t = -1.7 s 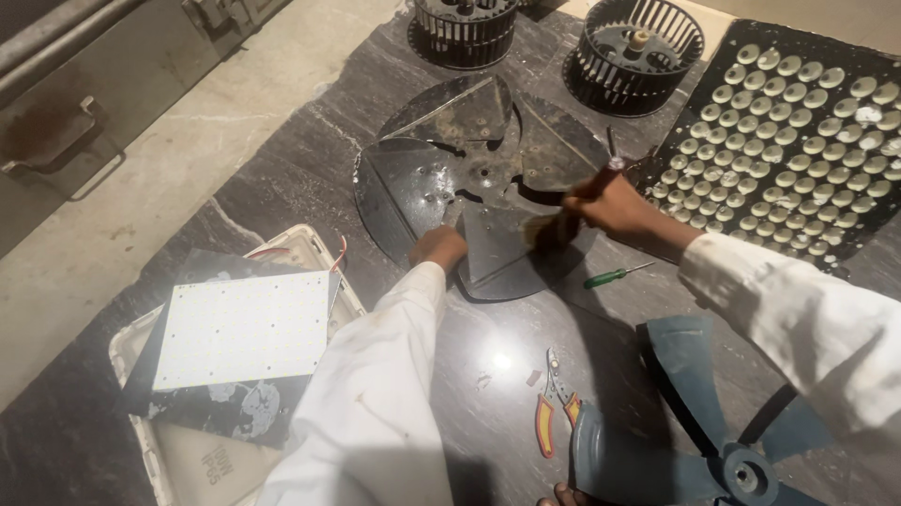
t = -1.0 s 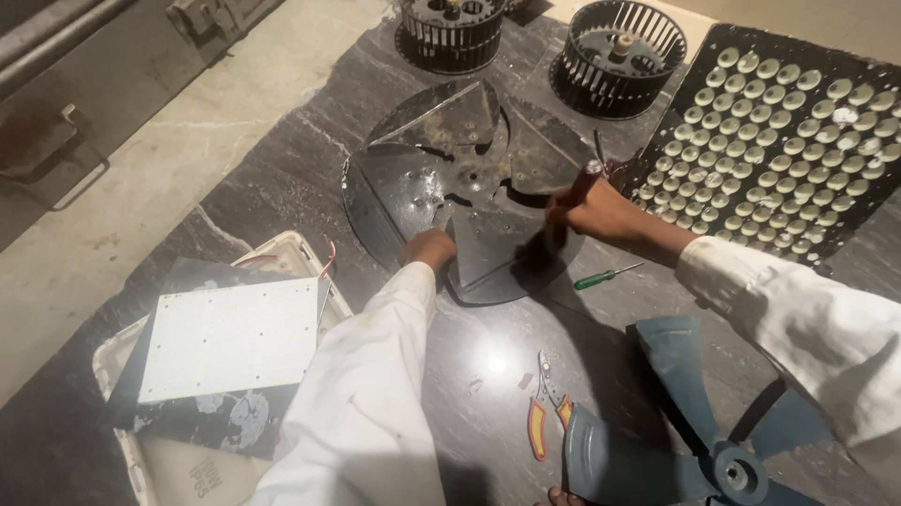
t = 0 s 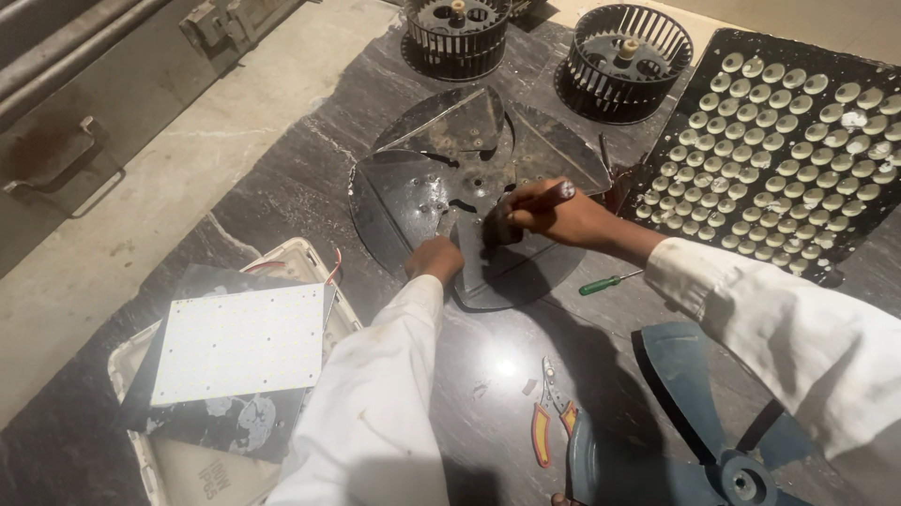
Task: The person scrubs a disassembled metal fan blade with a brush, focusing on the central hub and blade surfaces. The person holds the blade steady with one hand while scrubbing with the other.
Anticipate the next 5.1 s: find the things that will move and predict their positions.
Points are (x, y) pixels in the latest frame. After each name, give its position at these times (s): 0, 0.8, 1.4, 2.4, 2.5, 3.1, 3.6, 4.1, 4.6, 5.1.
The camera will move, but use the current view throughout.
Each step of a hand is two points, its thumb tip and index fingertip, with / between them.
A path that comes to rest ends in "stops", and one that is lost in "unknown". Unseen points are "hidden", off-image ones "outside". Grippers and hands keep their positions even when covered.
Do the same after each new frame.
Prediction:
red-handled paintbrush: (524, 209) (572, 210) (507, 214) (588, 202) (565, 203) (558, 236) (534, 228) (549, 181) (525, 187) (492, 177)
left hand: (449, 255)/(445, 254) (442, 256)/(439, 257) (452, 256)/(446, 256) (447, 253)/(445, 254) (447, 254)/(445, 255) (447, 261)/(444, 261) (450, 251)/(447, 250) (457, 247)/(454, 245) (460, 244)/(456, 245) (464, 249)/(463, 247)
right hand: (517, 214)/(505, 211) (565, 205)/(560, 216) (496, 219)/(486, 220) (578, 196)/(573, 199) (562, 205)/(551, 203) (549, 232)/(546, 243) (518, 227)/(522, 244) (541, 183)/(538, 174) (516, 178)/(515, 189) (481, 173)/(475, 177)

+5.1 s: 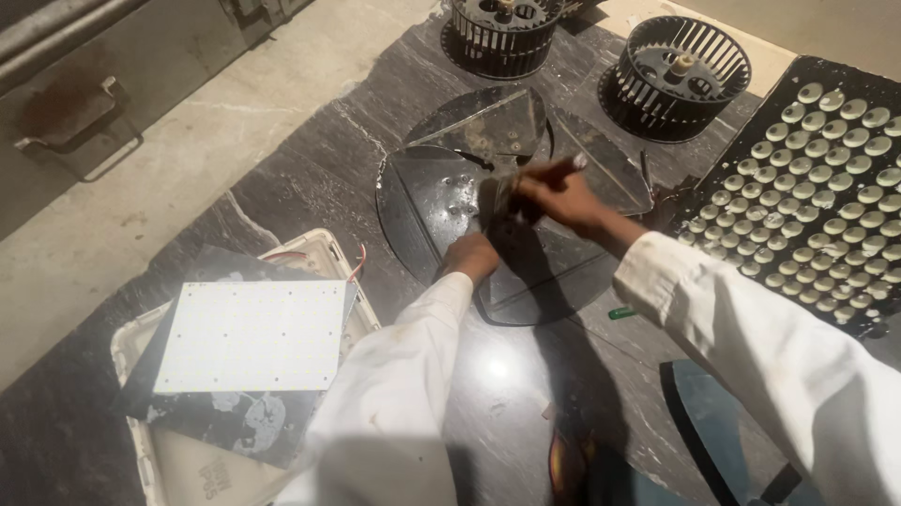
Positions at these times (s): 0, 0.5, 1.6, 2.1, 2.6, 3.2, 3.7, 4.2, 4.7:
red-handled paintbrush: (529, 186) (536, 178) (554, 204) (559, 171) (534, 175) (546, 154) (545, 181) (575, 166) (560, 180)
right hand: (519, 180)/(511, 183) (528, 184)/(522, 191) (541, 206)/(534, 210) (553, 175)/(545, 168) (533, 166)/(533, 169) (536, 158)/(529, 158) (528, 180)/(526, 186) (570, 157)/(562, 153) (555, 182)/(545, 180)

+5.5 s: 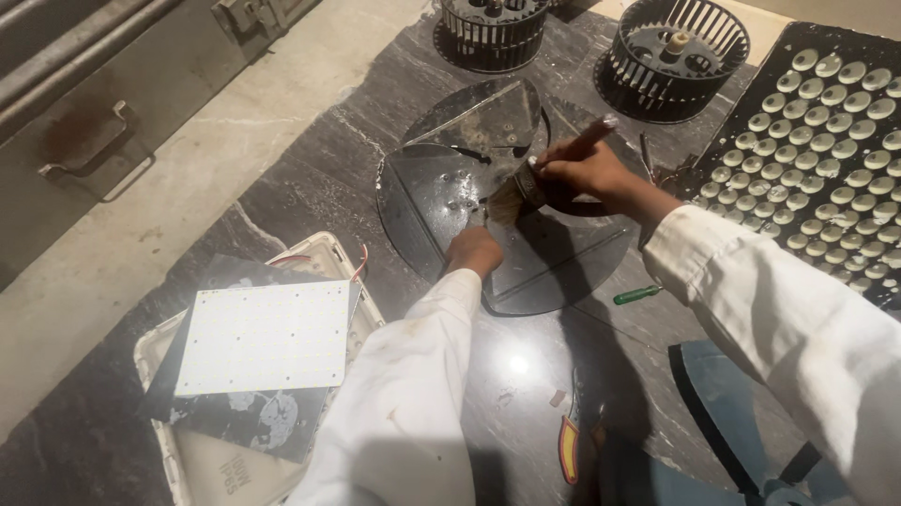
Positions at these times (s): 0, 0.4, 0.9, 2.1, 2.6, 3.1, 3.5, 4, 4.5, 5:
red-handled paintbrush: (546, 167) (564, 180) (578, 186) (565, 260) (553, 219) (579, 207) (579, 286) (557, 271) (574, 252) (520, 235)
left hand: (488, 247)/(484, 245) (454, 246)/(450, 243) (475, 230)/(471, 234) (478, 250)/(480, 259) (476, 252)/(478, 259) (478, 252)/(479, 260) (479, 254)/(480, 261) (479, 252)/(476, 255) (475, 247)/(475, 254) (424, 237)/(418, 240)
right hand: (542, 170)/(534, 162) (562, 170)/(559, 159) (559, 186)/(561, 194) (544, 266)/(534, 279) (542, 220)/(530, 227) (572, 203)/(559, 201) (561, 294)/(555, 313) (543, 274)/(529, 283) (548, 261)/(534, 263) (516, 248)/(501, 244)

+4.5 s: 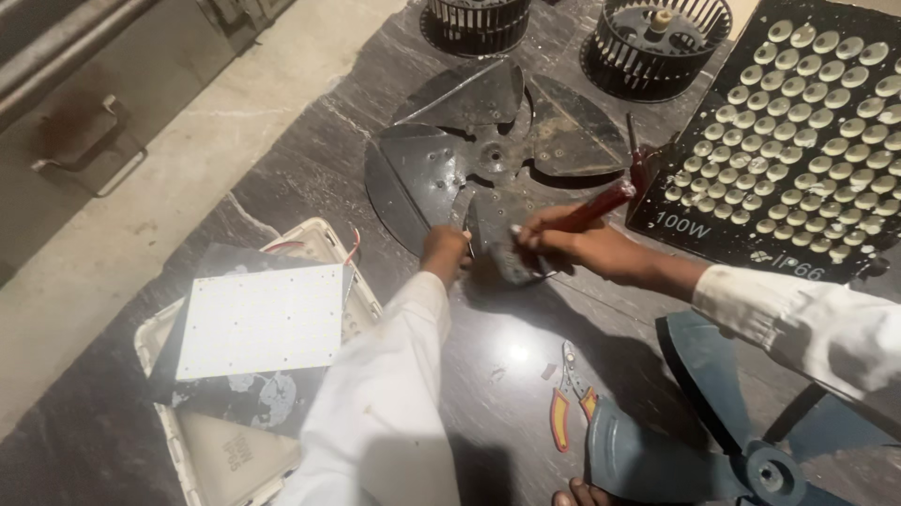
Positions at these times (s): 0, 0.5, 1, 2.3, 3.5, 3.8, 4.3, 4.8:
red-handled paintbrush: (560, 229) (508, 214) (535, 222) (585, 185) (595, 229) (523, 167) (554, 191) (498, 189)
left hand: (468, 232)/(468, 238) (417, 223)/(411, 226) (421, 225)/(418, 234) (423, 231)/(421, 237) stops
right hand: (535, 239)/(523, 241) (504, 227)/(489, 224) (533, 216)/(527, 225) (580, 194)/(599, 193) (582, 231)/(595, 238) (512, 178)/(518, 189) (542, 199)/(548, 207) (493, 202)/(498, 199)

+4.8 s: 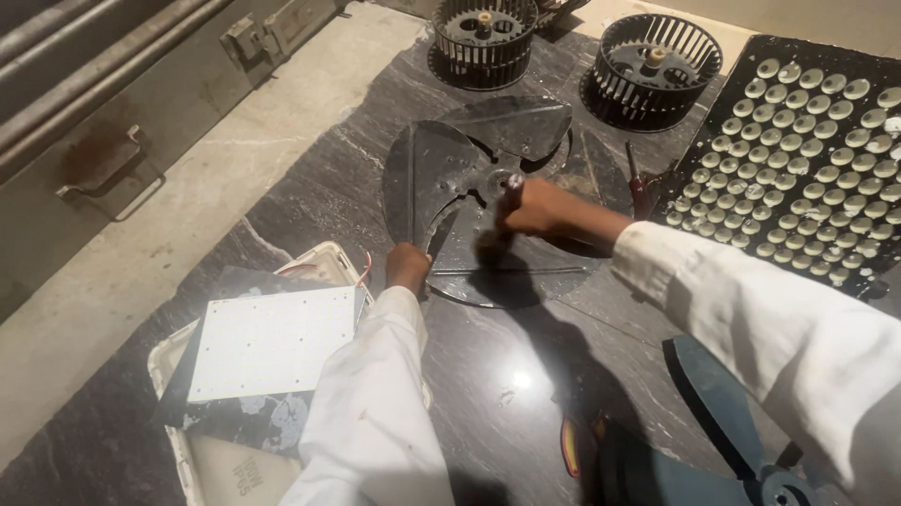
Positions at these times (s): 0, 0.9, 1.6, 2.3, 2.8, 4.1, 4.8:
red-handled paintbrush: (504, 214) (596, 260) (532, 213) (518, 208) (552, 214) (557, 194) (531, 163)
left hand: (433, 255)/(426, 259) (430, 258)/(424, 255) (422, 256)/(423, 253) (434, 271)/(429, 264) (432, 255)/(431, 255) (442, 279)/(444, 278) (445, 260)/(443, 260)
right hand: (499, 226)/(504, 223) (577, 275)/(594, 270) (526, 219)/(529, 222) (506, 206)/(513, 213) (544, 224)/(559, 223) (562, 199)/(554, 189) (526, 182)/(510, 165)

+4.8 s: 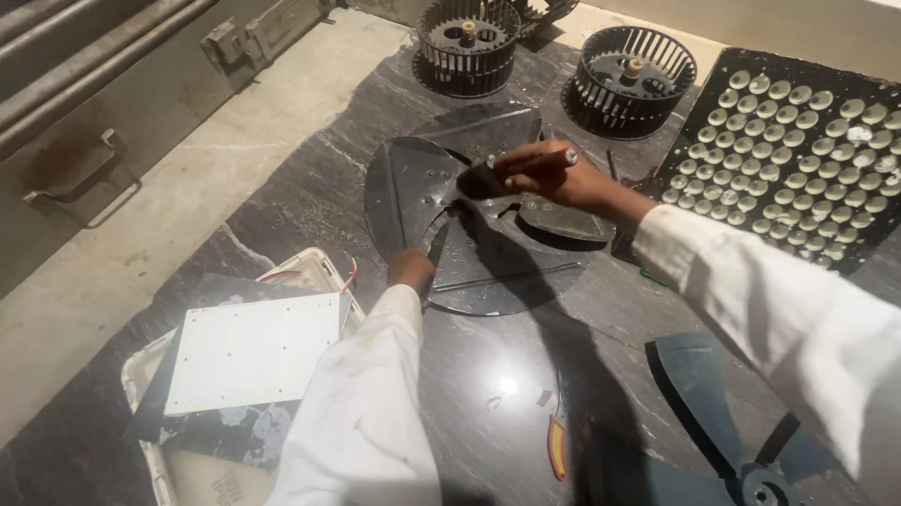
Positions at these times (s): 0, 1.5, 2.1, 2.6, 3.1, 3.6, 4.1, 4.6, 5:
red-handled paintbrush: (515, 169) (504, 194) (492, 188) (512, 200) (530, 230) (513, 210) (493, 194) (528, 233) (489, 226)
left hand: (430, 266)/(429, 266) (424, 264)/(423, 263) (424, 263)/(424, 262) (424, 265)/(423, 262) (424, 264)/(421, 263) (424, 277)/(421, 268) (424, 263)/(424, 258) (425, 266)/(420, 261) (412, 262)/(410, 258)
right hand: (510, 188)/(495, 171) (504, 204)/(491, 193) (492, 204)/(477, 190) (518, 206)/(505, 201) (535, 237)/(518, 236) (510, 220)/(497, 209) (487, 205)/(475, 194) (529, 238)/(525, 240) (489, 233)/(477, 227)

